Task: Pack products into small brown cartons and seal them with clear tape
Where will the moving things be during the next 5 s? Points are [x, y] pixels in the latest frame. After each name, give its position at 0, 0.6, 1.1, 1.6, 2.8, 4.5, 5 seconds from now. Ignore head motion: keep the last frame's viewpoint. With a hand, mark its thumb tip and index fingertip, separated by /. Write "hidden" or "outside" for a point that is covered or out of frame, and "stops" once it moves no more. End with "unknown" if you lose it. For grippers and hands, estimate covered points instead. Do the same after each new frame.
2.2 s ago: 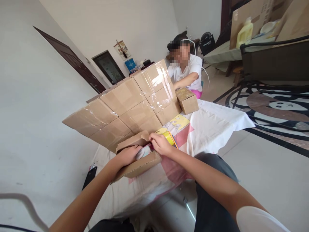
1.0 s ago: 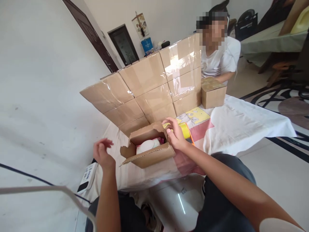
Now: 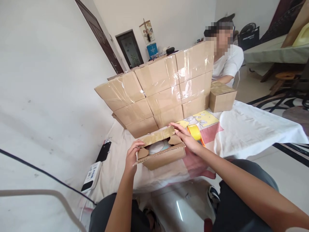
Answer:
brown carton with old tape on its flaps: [160, 148] [161, 150] [162, 151] [162, 146] [162, 146] [154, 145] [154, 145]
orange and blue tape dispenser with yellowish roll: [195, 134] [195, 134] [193, 135] hidden [196, 141] [190, 152] [204, 146]
left hand: [139, 147]/[142, 142] [135, 144]/[141, 139] [156, 157]/[160, 149] [157, 151]/[160, 144] [154, 153]/[156, 144] [193, 181]/[191, 186] [193, 183]/[193, 187]
right hand: [175, 131]/[171, 122] [175, 143]/[172, 125] [186, 130]/[185, 123] unknown

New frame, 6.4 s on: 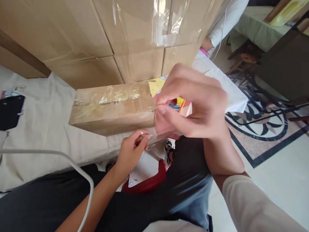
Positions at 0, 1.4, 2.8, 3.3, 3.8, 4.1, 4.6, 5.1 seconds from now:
strip of clear tape: [153, 129] [122, 104] hidden hidden hidden hidden hidden hidden
small blue-edged white label: hidden hidden hidden [176, 65] [171, 61] [130, 113] [125, 147] [168, 107]
white label backing paper: hidden hidden hidden hidden hidden hidden [120, 151] [69, 116]
left hand: [148, 137]/[149, 136] [124, 127]/[121, 109] [127, 130]/[120, 112] [126, 132]/[121, 113] [127, 132]/[121, 112] [123, 140]/[112, 129] [127, 149]/[130, 147] [63, 120]/[75, 118]
right hand: [156, 111]/[154, 116] [118, 98]/[122, 93] [167, 86]/[164, 82] [177, 69]/[176, 62] [173, 58]/[178, 55] [135, 119]/[135, 98] [134, 154]/[113, 141] [162, 109]/[161, 97]

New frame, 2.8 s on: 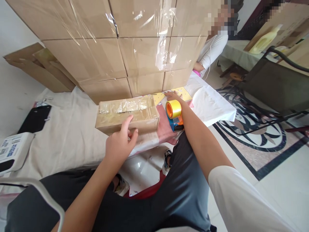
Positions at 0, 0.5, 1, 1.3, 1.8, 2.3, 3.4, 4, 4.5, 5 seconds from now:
small blue-edged white label: hidden [174, 83] [170, 82] [144, 114] [139, 137] [168, 112] [160, 130] [156, 128] [155, 127] hidden
white label backing paper: hidden hidden hidden hidden [136, 139] [101, 117] [110, 119] [112, 119] stops
left hand: [135, 132]/[131, 118] [134, 133]/[131, 118] [136, 133]/[132, 118] [136, 135]/[131, 124] [139, 140]/[142, 139] [98, 119]/[104, 118] [107, 122]/[107, 126] [108, 123]/[110, 127] [108, 123]/[112, 128] [108, 123]/[113, 127]
right hand: [167, 99]/[165, 95] [175, 86]/[174, 81] [171, 80]/[174, 78] [147, 118]/[147, 105] [145, 142]/[135, 129] [164, 114]/[163, 106] [162, 132]/[157, 128] [159, 128]/[153, 123] [155, 125]/[151, 121] unknown

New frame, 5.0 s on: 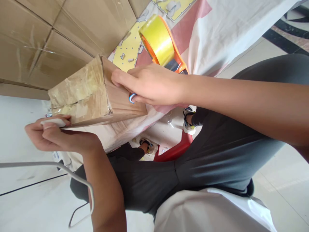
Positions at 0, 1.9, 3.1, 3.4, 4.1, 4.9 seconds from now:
brown carton with old tape on its flaps: [95, 92] [92, 100] [92, 100] [92, 100] [99, 102] hidden
left hand: [49, 128]/[59, 131] [94, 124]/[96, 131] unknown

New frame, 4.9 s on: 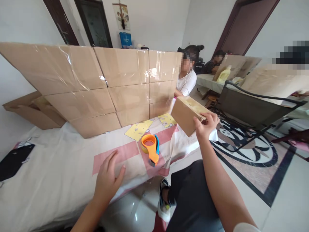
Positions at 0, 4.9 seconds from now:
brown carton with old tape on its flaps: [189, 115] [180, 101]
left hand: [123, 164]/[119, 151] outside
right hand: [195, 117]/[200, 116] [118, 131]/[121, 130]

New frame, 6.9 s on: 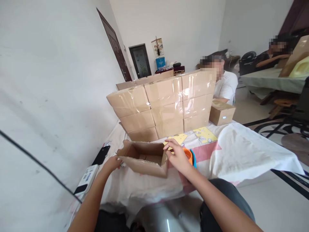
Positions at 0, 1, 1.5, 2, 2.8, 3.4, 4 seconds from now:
open plain brown carton: [144, 159] [136, 160] [137, 162] [139, 163] [134, 172] [136, 168] [143, 156]
small white and green product box: hidden [105, 154] [137, 164] [139, 157] [151, 167] [152, 161] [148, 159]
left hand: [122, 161]/[121, 162] [121, 149]/[111, 140] [137, 170]/[138, 160] [144, 161]/[142, 154] [148, 171]/[151, 162] [151, 168]/[151, 159] [144, 147]/[143, 150]
right hand: [169, 151]/[164, 151] [156, 172]/[160, 179] unknown

